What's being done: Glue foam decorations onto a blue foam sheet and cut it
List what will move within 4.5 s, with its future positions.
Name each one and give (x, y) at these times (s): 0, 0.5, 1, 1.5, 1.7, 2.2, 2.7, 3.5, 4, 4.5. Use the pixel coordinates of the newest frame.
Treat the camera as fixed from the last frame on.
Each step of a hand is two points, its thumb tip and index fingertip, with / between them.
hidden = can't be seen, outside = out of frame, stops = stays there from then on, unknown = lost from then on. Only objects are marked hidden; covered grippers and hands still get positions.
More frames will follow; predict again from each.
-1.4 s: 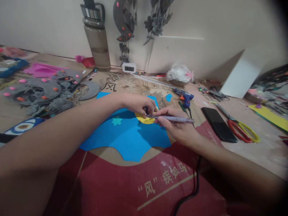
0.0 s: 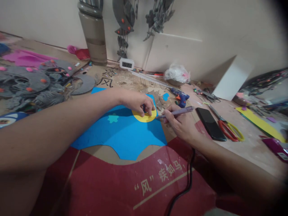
purple pen: (176, 113) (173, 114) (169, 116) (165, 116) (162, 116) (157, 114) (153, 111) (150, 111) (148, 112) (155, 114)
right hand: (164, 109)/(166, 120) (160, 111)/(163, 120) (155, 113)/(158, 123) (151, 114)/(154, 124) (149, 114)/(152, 122) (144, 112)/(148, 122) (140, 109)/(144, 119) (134, 110)/(140, 118) (134, 110)/(139, 116) (141, 112)/(146, 121)

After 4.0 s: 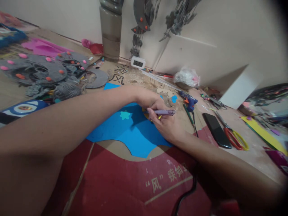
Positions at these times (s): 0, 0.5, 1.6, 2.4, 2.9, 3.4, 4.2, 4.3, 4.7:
purple pen: (162, 112) (170, 114) (198, 108) (186, 109) (193, 104) (177, 100) (164, 101) stops
yellow foam crescent moon: (148, 116) (148, 116) (150, 92) (152, 87) (152, 89) stops
right hand: (147, 109)/(151, 116) (157, 111)/(159, 121) (198, 98)/(191, 103) (176, 105)/(175, 106) (185, 99)/(180, 104) (163, 102)/(163, 105) (151, 105)/(151, 108) stops

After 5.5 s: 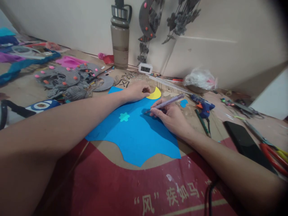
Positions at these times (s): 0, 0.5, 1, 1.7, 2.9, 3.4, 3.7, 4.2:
purple pen: (165, 104) (168, 98) (162, 97) stops
right hand: (149, 108)/(150, 112) (150, 104)/(151, 104) (147, 106)/(149, 110) stops

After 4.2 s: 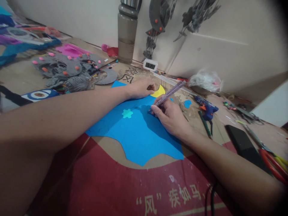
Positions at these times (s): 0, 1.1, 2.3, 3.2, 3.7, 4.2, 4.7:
purple pen: (167, 96) (167, 97) (168, 98) (169, 100) (169, 100) (170, 101) (204, 97)
right hand: (150, 106)/(152, 109) (151, 108)/(153, 110) (153, 110)/(155, 112) (155, 113)/(157, 114) (157, 114)/(158, 115) (157, 114)/(159, 116) (177, 106)/(177, 105)

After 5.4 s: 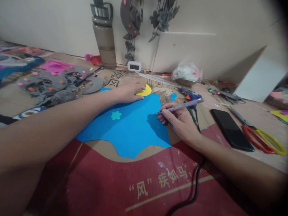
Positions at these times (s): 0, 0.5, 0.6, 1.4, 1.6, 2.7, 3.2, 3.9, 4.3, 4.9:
purple pen: (180, 107) (190, 143) (192, 141) (192, 113) (201, 112) (202, 110) (186, 122) (160, 95) (167, 86) (166, 100)
yellow foam crescent moon: (147, 91) (147, 91) (147, 91) (147, 91) (147, 91) (147, 91) (147, 91) hidden hidden (150, 86)
left hand: (144, 98)/(145, 91) (148, 111)/(150, 105) (149, 113)/(150, 106) (147, 108)/(152, 107) (147, 108)/(151, 107) (136, 95)/(138, 94) (136, 89)/(136, 90) (128, 85)/(128, 88) (129, 85)/(129, 89) (113, 121)/(120, 114)
right hand: (162, 110)/(162, 112) (165, 144)/(158, 142) (166, 142)/(159, 140) (172, 115)/(171, 120) (179, 112)/(178, 116) (183, 107)/(180, 108) (167, 111)/(160, 105) (155, 83)/(150, 81) (165, 78)/(161, 77) (153, 93)/(148, 93)

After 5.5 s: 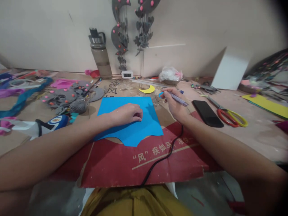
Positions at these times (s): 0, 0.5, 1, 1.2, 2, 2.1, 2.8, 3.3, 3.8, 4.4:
purple pen: (176, 98) (179, 98) (178, 100) (173, 103) (172, 104) (172, 104) (172, 104) (179, 96) (179, 95) (177, 96)
small green foam flower: (136, 118) (150, 119) (153, 121) stops
left hand: (141, 120)/(140, 121) (145, 121)/(149, 120) (148, 118)/(153, 117) (145, 106)/(147, 107) outside/(152, 44) (134, 32)/(149, 57) (156, 94)/(155, 101) (147, 118)/(150, 120) (148, 119)/(152, 120) (144, 114)/(150, 117)
right hand: (165, 91)/(162, 92) (168, 91)/(165, 93) (166, 92)/(163, 95) (162, 97)/(160, 98) (160, 99)/(158, 100) (160, 99)/(158, 100) (160, 99)/(159, 101) (165, 91)/(164, 95) (165, 92)/(165, 95) (161, 96)/(163, 97)

